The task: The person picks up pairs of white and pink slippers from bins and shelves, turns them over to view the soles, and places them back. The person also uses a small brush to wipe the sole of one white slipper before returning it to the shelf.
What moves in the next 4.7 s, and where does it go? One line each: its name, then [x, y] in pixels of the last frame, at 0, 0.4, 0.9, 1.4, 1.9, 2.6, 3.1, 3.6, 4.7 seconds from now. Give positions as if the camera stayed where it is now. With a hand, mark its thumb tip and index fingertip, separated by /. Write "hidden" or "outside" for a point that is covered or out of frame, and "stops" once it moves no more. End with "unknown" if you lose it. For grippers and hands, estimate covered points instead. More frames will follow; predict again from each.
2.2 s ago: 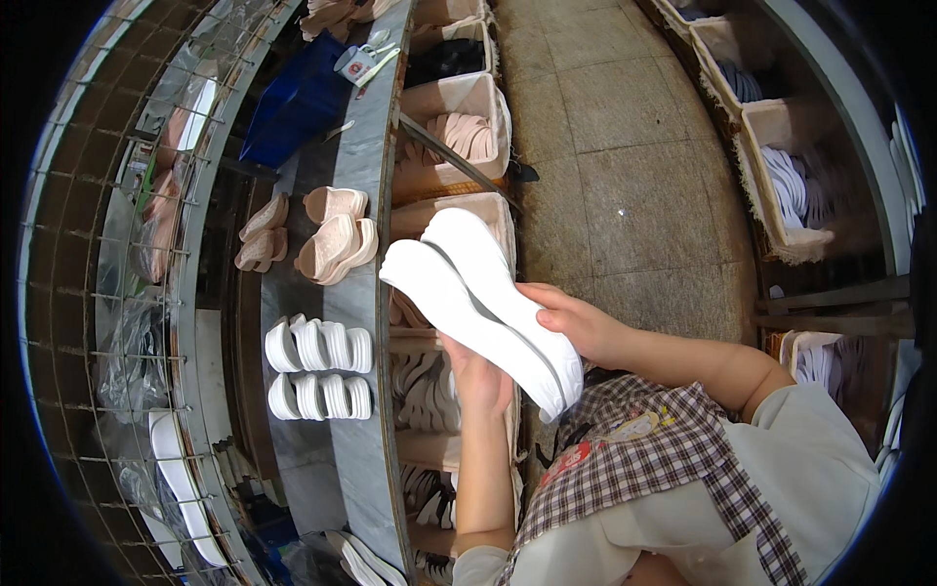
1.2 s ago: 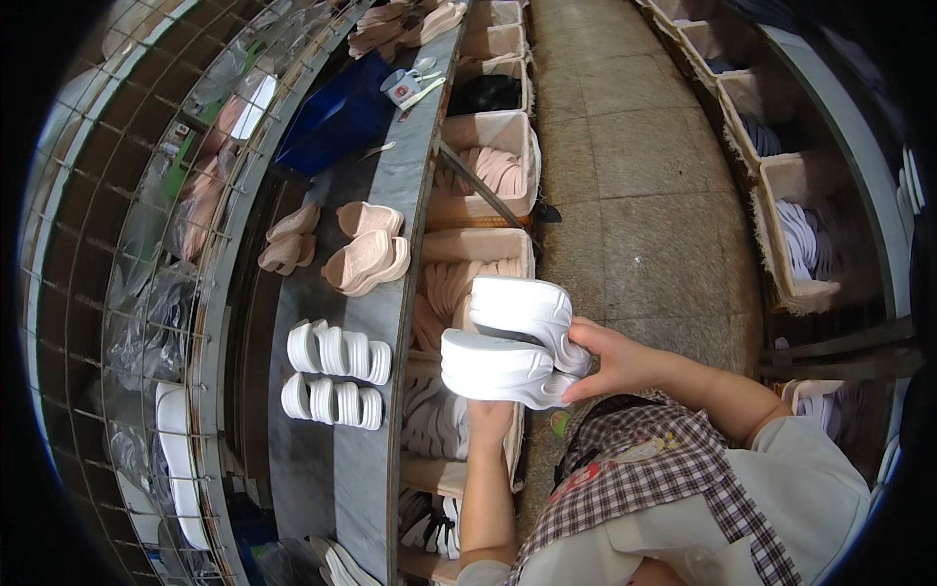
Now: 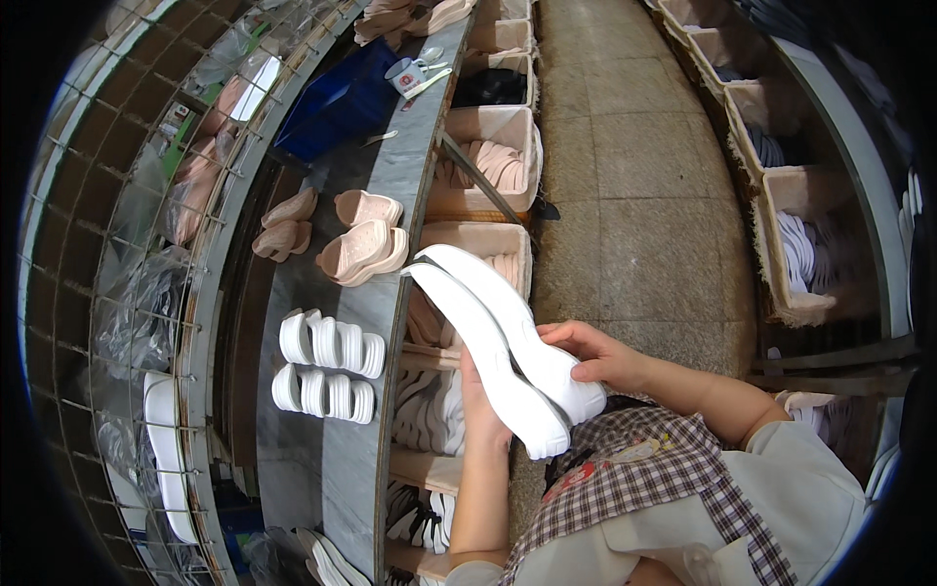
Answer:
pair of white slipper soles: [502, 346] [486, 350] [440, 393] [368, 500] [349, 442] [333, 439] [333, 439] hidden hidden
single pink slipper sole: [367, 208] [367, 208] [367, 208] [367, 208] [367, 208] [367, 208] [367, 208] [372, 231] [343, 239]
left hand: [502, 350]/[493, 326] [445, 383]/[483, 387] [436, 393]/[455, 355] [362, 506]/[374, 467] [328, 455]/[340, 448] [475, 387]/[463, 365] [339, 206]/[325, 203] [331, 218]/[330, 223] [295, 220]/[297, 231]
right hand: [571, 376]/[539, 341] [605, 326]/[548, 320] [548, 402]/[498, 354] [481, 424]/[465, 421] [509, 405]/[505, 407] [602, 328]/[596, 336] [621, 268]/[616, 274] [463, 203]/[456, 196] [519, 198]/[516, 196]

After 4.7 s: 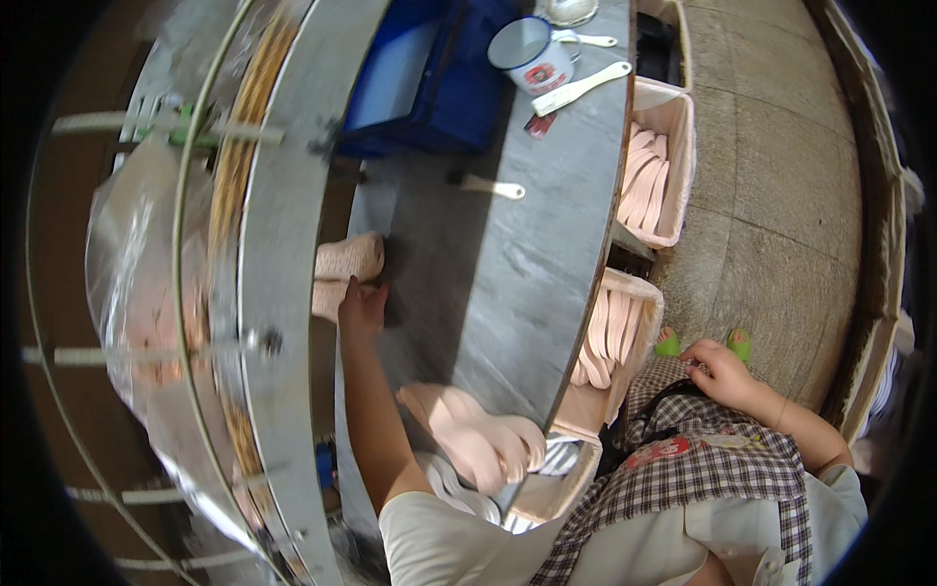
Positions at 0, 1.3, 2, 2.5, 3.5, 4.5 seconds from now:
pair of pink slipper soles: [334, 300] [761, 307] [790, 314] [790, 314] [808, 295] [808, 316]
left hand: [355, 279]/[359, 278] [760, 383]/[723, 310] [783, 289]/[791, 280] [785, 288]/[799, 288] [805, 308]/[776, 248] [796, 302]/[800, 265]
right hand: [692, 372]/[687, 362] [815, 308]/[772, 269] [844, 290]/[795, 305] [840, 286]/[792, 305] [845, 369]/[828, 289] [849, 406]/[845, 309]

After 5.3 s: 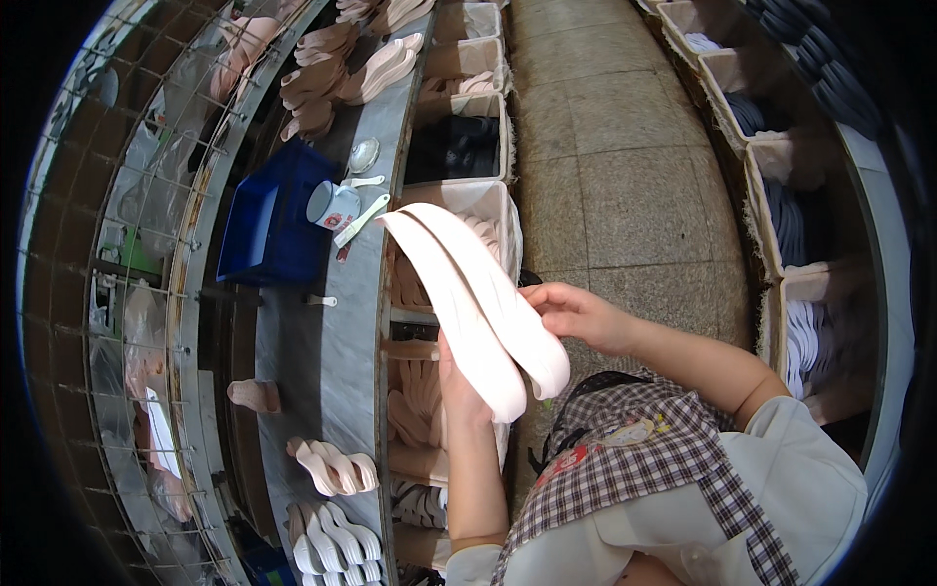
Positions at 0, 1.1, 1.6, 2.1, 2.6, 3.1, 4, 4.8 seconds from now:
pair of pink slipper soles: [476, 308] [460, 326] [422, 397] [422, 445] [348, 376] [338, 364] [330, 363] [330, 363]
pair of pink slipper soles: [255, 396] [255, 396] [255, 396] [255, 396] [255, 396] [279, 381] [352, 340] [558, 357]
left hand: [476, 324]/[478, 300] [418, 380]/[436, 334] [423, 399]/[419, 377] [434, 455]/[392, 470] [355, 505]/[326, 486] [269, 420]/[260, 414] [360, 423]/[356, 391] [545, 345]/[559, 340]
right hand: [541, 322]/[515, 310] [568, 284]/[523, 269] [473, 376]/[456, 357] [441, 395]/[443, 396] [347, 353]/[356, 359] [326, 352]/[345, 340] [395, 335]/[385, 324] [583, 309]/[557, 338]

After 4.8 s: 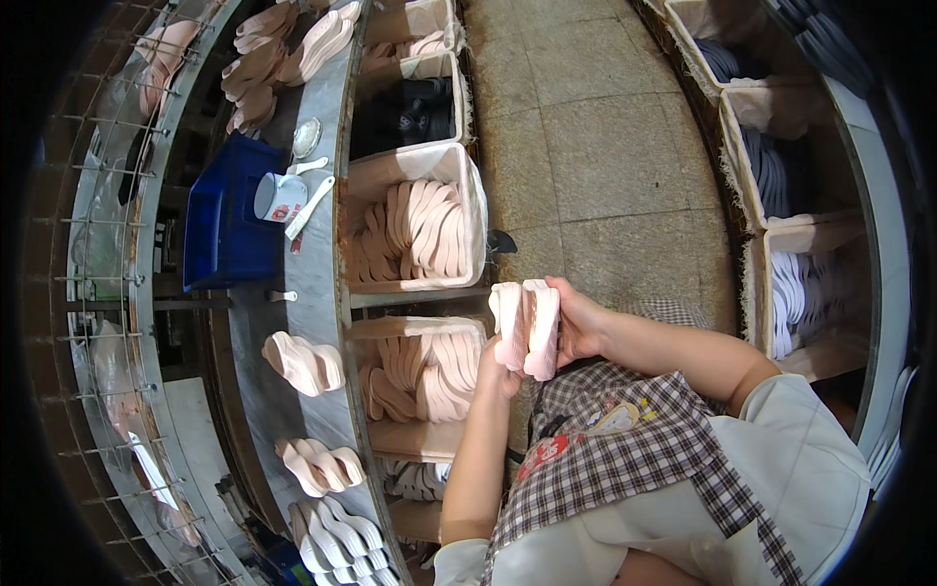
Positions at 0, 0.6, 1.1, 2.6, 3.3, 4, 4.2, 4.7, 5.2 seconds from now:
pair of pink slipper soles: [524, 328] [485, 306] [455, 303] [423, 321] [470, 294] [465, 317] [467, 299] [380, 443] [369, 465]
left hand: [508, 318]/[523, 311] [474, 318]/[469, 297] [461, 331]/[448, 300] [384, 360]/[413, 302] [417, 347]/[406, 307] [429, 364]/[399, 321] [454, 353]/[416, 320] [366, 435]/[367, 387] [358, 466]/[354, 415]
right hand: [542, 281]/[519, 311] [522, 286]/[494, 287] [514, 322]/[483, 287] [525, 304]/[483, 273] [498, 288]/[454, 284] [508, 292]/[455, 303] [509, 310]/[459, 293] [488, 372]/[454, 328] [491, 366]/[474, 357]

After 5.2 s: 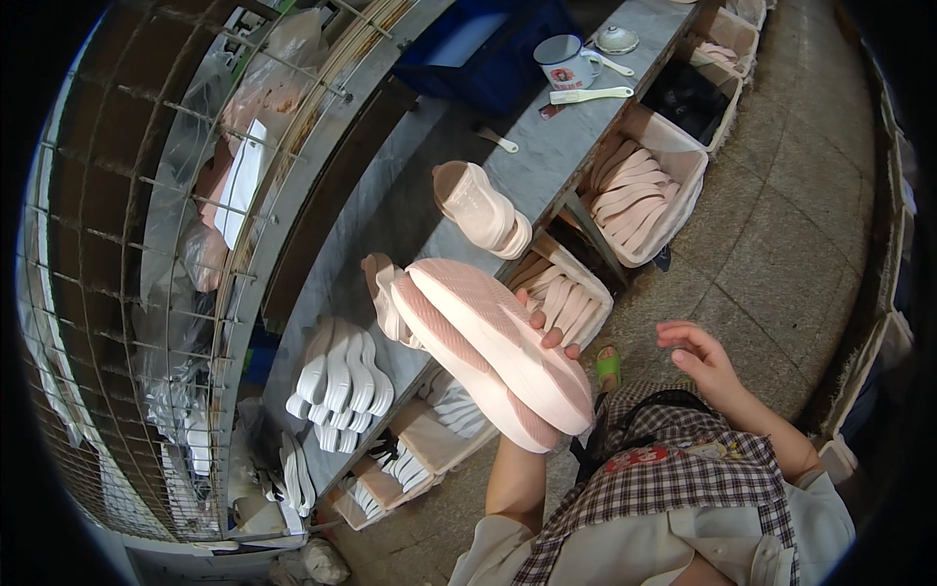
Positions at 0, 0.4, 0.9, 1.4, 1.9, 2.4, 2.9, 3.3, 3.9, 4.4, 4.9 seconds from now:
pair of pink slipper soles: [490, 355] [448, 282] [434, 253] [449, 229] [449, 229] hidden hidden hidden hidden hidden hidden
stack of pink slipper soles: outside outside outside outside outside outside outside outside outside outside [790, 4]
left hand: [483, 348]/[520, 299] [432, 290]/[449, 273] [417, 252]/[428, 247] [490, 207]/[450, 184] [637, 37]/[612, 9] outside outside outside outside [748, 1]/[758, 14] [768, 1]/[764, 9]
right hand: [673, 358]/[663, 339] [669, 347]/[663, 333] [703, 348]/[699, 336] [758, 331]/[754, 325] [774, 232]/[771, 229] [797, 147]/[794, 146] [822, 117]/[820, 116] [794, 110]/[794, 112] [780, 70]/[779, 71] outside/[767, 2] [820, 25]/[802, 23]

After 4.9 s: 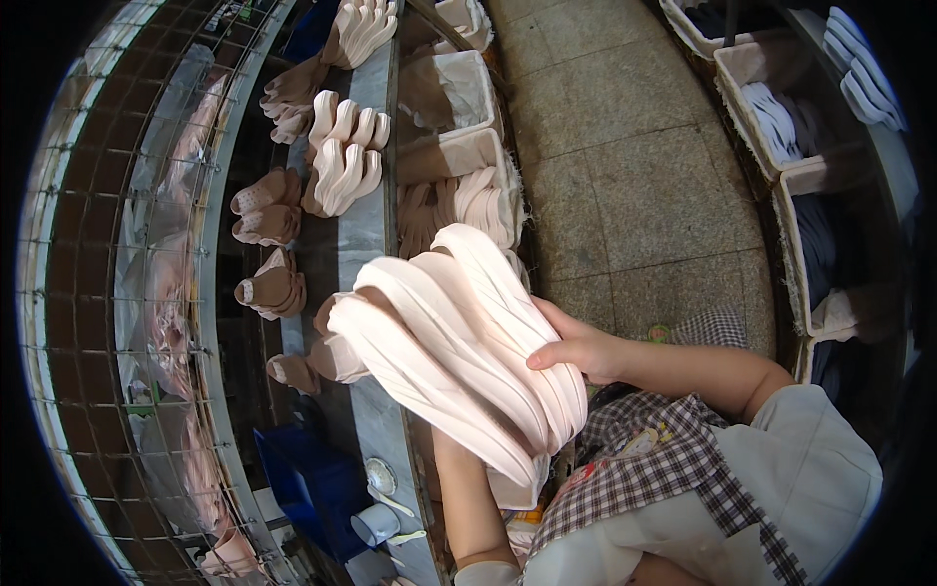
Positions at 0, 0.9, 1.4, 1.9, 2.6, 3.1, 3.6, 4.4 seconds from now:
stack of pink slipper soles: [466, 349] [515, 410] [524, 408] [520, 408] [463, 399] [446, 395] [447, 388] [481, 399]
left hand: [439, 368]/[450, 343] [473, 391]/[502, 370] [486, 387]/[518, 371] [486, 389]/[514, 370] [447, 385]/[473, 359] [426, 390]/[450, 360] [416, 393]/[438, 361] [450, 430]/[469, 394]
right hand: [530, 362]/[509, 304] [552, 347]/[544, 382] [558, 349]/[553, 383] [552, 347]/[547, 383] [527, 377]/[515, 349] [516, 413]/[503, 349] [529, 410]/[504, 336] [544, 350]/[495, 323]

